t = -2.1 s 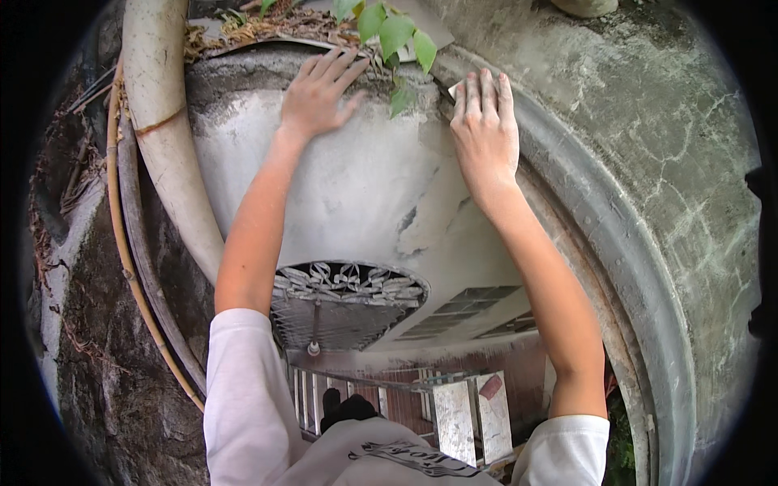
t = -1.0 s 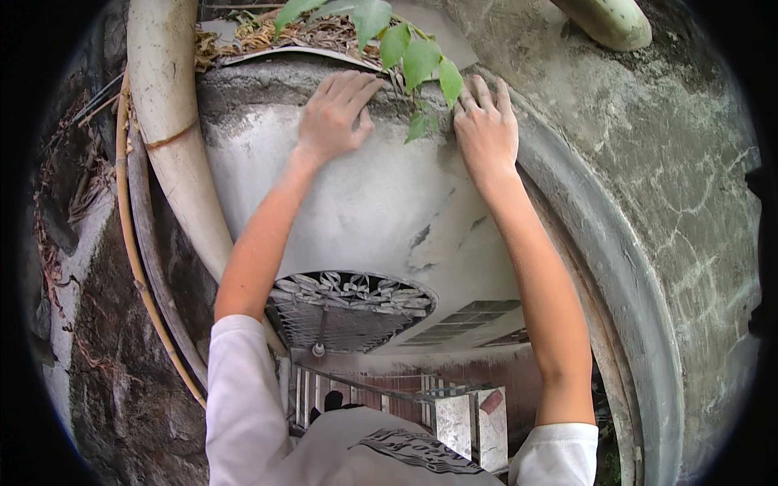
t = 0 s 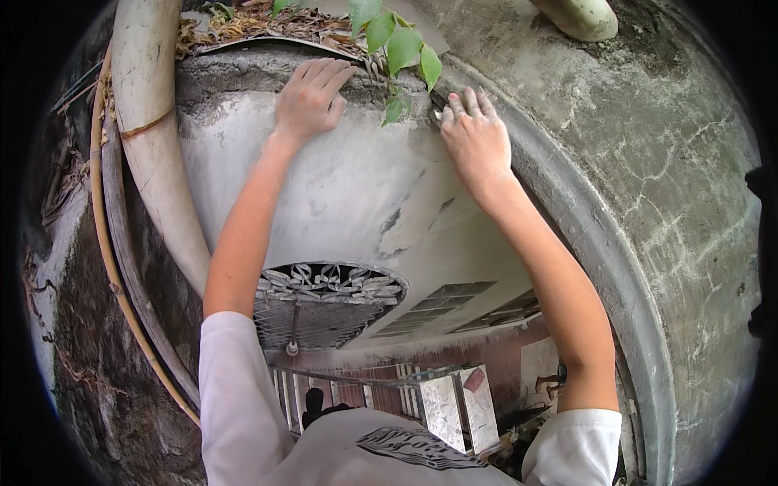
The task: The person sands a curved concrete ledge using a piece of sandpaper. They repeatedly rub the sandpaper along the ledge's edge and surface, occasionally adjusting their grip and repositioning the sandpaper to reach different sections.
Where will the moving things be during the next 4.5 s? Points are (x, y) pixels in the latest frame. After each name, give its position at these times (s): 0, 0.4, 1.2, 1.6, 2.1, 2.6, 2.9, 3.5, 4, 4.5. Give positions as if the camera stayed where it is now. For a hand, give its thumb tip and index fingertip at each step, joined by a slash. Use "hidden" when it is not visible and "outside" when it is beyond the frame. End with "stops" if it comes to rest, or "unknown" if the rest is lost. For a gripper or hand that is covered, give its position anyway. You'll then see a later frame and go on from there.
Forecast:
reddish-brown sandpaper with white backing: (442, 115) (441, 116) hidden hidden hidden (430, 109) (436, 120) hidden hidden (448, 173)
right hand: (455, 129)/(454, 105) (448, 130)/(452, 108) (437, 113)/(438, 92) (433, 99)/(435, 72) (434, 113)/(439, 82) (444, 126)/(440, 97) (444, 135)/(440, 105) (430, 123)/(421, 85) (428, 112)/(412, 75) (459, 193)/(450, 162)

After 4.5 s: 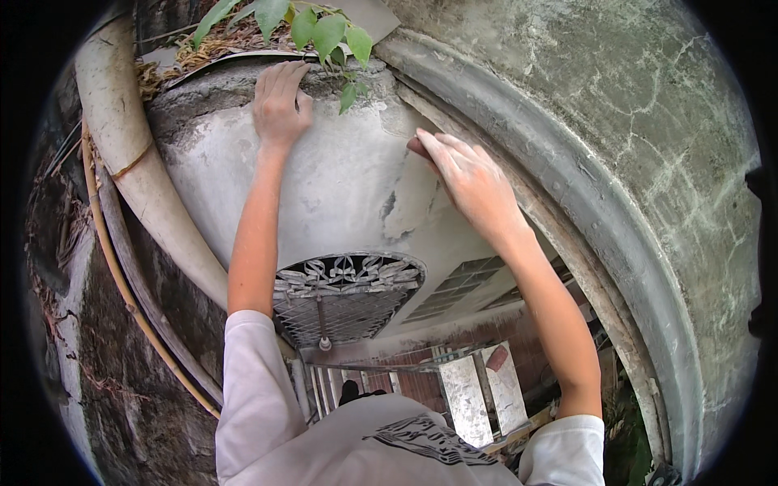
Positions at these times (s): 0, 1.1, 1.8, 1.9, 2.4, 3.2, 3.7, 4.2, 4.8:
reddish-brown sandpaper with white backing: (419, 147) (414, 110) (424, 95) (417, 92) (367, 143) (441, 112) hidden hidden hidden
left hand: (296, 89)/(305, 65) (434, 114)/(421, 104) (416, 99)/(413, 89) (410, 97)/(409, 89) (382, 148)/(385, 139) (438, 125)/(417, 92) (429, 121)/(417, 102) (431, 119)/(418, 114) (438, 125)/(425, 107)
right hand: (435, 166)/(419, 136) (561, 341)/(565, 334) (644, 376)/(652, 360) (644, 377)/(651, 360) (630, 385)/(634, 366) (629, 384)/(635, 364) (667, 423)/(679, 405) (664, 412)/(676, 395) (658, 413)/(667, 397)

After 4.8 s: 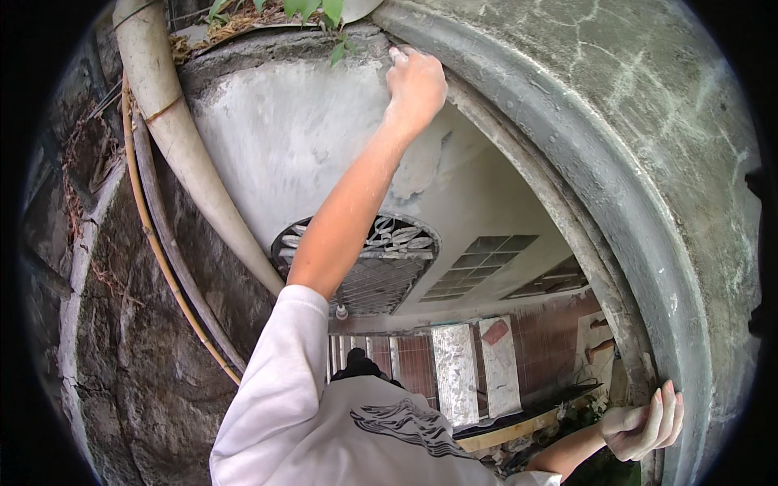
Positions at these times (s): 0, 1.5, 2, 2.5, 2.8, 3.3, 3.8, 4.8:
left hand: (431, 80)/(420, 66) (423, 77)/(412, 73) (472, 136)/(466, 107) (407, 70)/(397, 56) (449, 118)/(442, 79) (414, 76)/(407, 73) (465, 121)/(455, 84) (459, 315)/(469, 299)
right hand: (653, 411)/(667, 391) (636, 447)/(652, 429) (602, 436)/(626, 415) (637, 478)/(657, 453) (610, 451)/(629, 437) (596, 440)/(605, 426) (565, 383)/(567, 371) (457, 336)/(471, 296)

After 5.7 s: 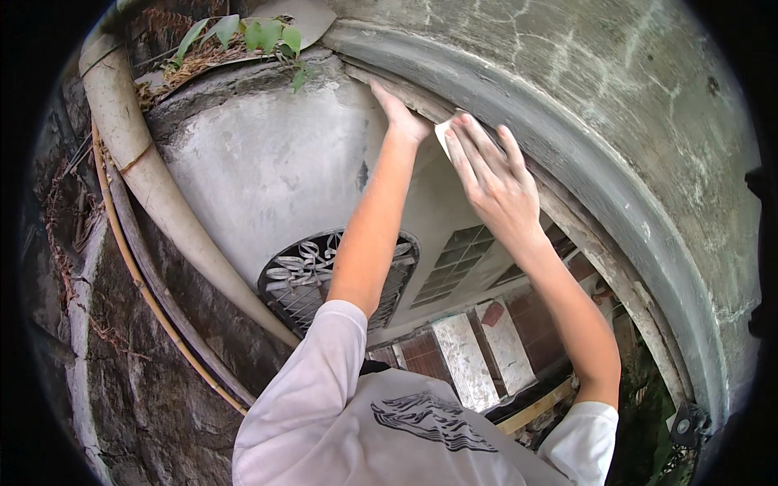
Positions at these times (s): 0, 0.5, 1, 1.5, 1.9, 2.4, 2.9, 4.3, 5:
reddish-brown sandpaper with white backing: (451, 136) (363, 74) hidden hidden hidden (367, 76) (369, 74) (561, 155) (665, 197)
right hand: (473, 167)/(458, 130) (378, 92)/(369, 68) (386, 93)/(366, 67) (389, 97)/(373, 70) (378, 95)/(373, 68) (367, 89)/(373, 76) (367, 84)/(373, 72) (550, 201)/(556, 164) (670, 241)/(668, 205)

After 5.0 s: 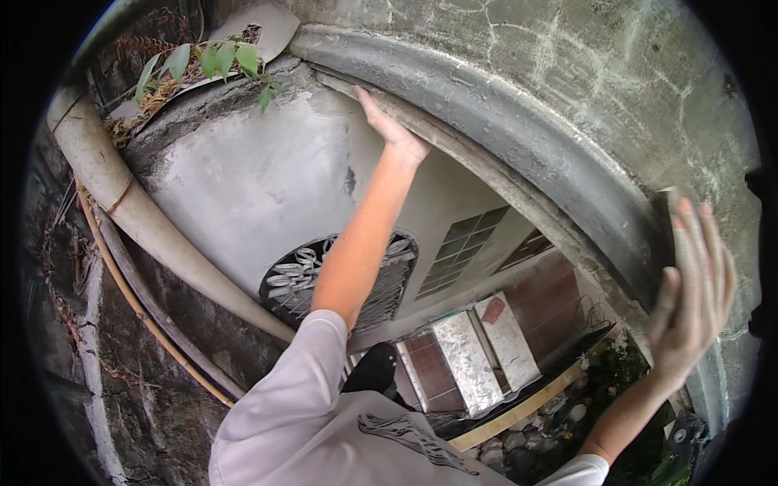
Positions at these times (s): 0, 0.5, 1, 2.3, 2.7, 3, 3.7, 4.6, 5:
reddish-brown sandpaper with white backing: (669, 209) (691, 241) (677, 246) (680, 281) (713, 376) (707, 373) (710, 390) (703, 379) (711, 397)
left hand: (354, 86)/(394, 72) (350, 88)/(383, 76) (350, 84)/(378, 70) (359, 80)/(392, 82) (475, 49)/outside (456, 56)/(467, 16) (432, 67)/(443, 41) (409, 62)/(419, 53) (402, 66)/(409, 63)
right hand: (672, 260)/(672, 217) (667, 302)/(684, 253) (660, 298)/(670, 252) (659, 307)/(674, 281) (701, 369)/(725, 367) (697, 368)/(721, 367) (713, 381)/(735, 380) (689, 409)/(707, 382) (695, 427)/(713, 406)

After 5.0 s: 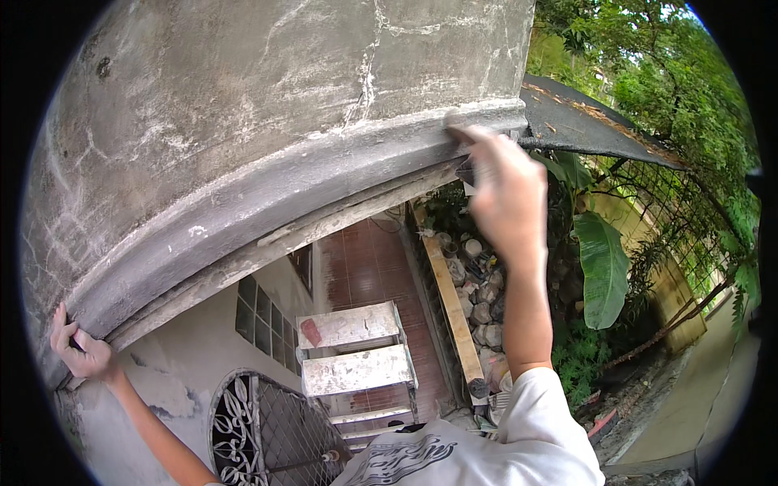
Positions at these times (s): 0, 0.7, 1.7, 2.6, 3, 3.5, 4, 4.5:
reddish-brown sandpaper with white backing: (462, 126) (476, 131) (258, 84) (330, 159) (333, 165) (335, 163) (335, 167) (340, 193)
left hand: (71, 329)/(70, 321) (70, 324)/(69, 317) (257, 112)/(244, 100) (297, 179)/(355, 138) (299, 180)/(356, 139) (297, 184)/(355, 139) (295, 181)/(349, 145) (313, 203)/(351, 166)
right hand: (491, 151)/(475, 125) (488, 119)/(500, 81) (451, 180)/(426, 176) (457, 166)/(426, 137) (458, 168)/(422, 136) (456, 164)/(428, 134) (458, 160)/(431, 131) (463, 158)/(436, 132)

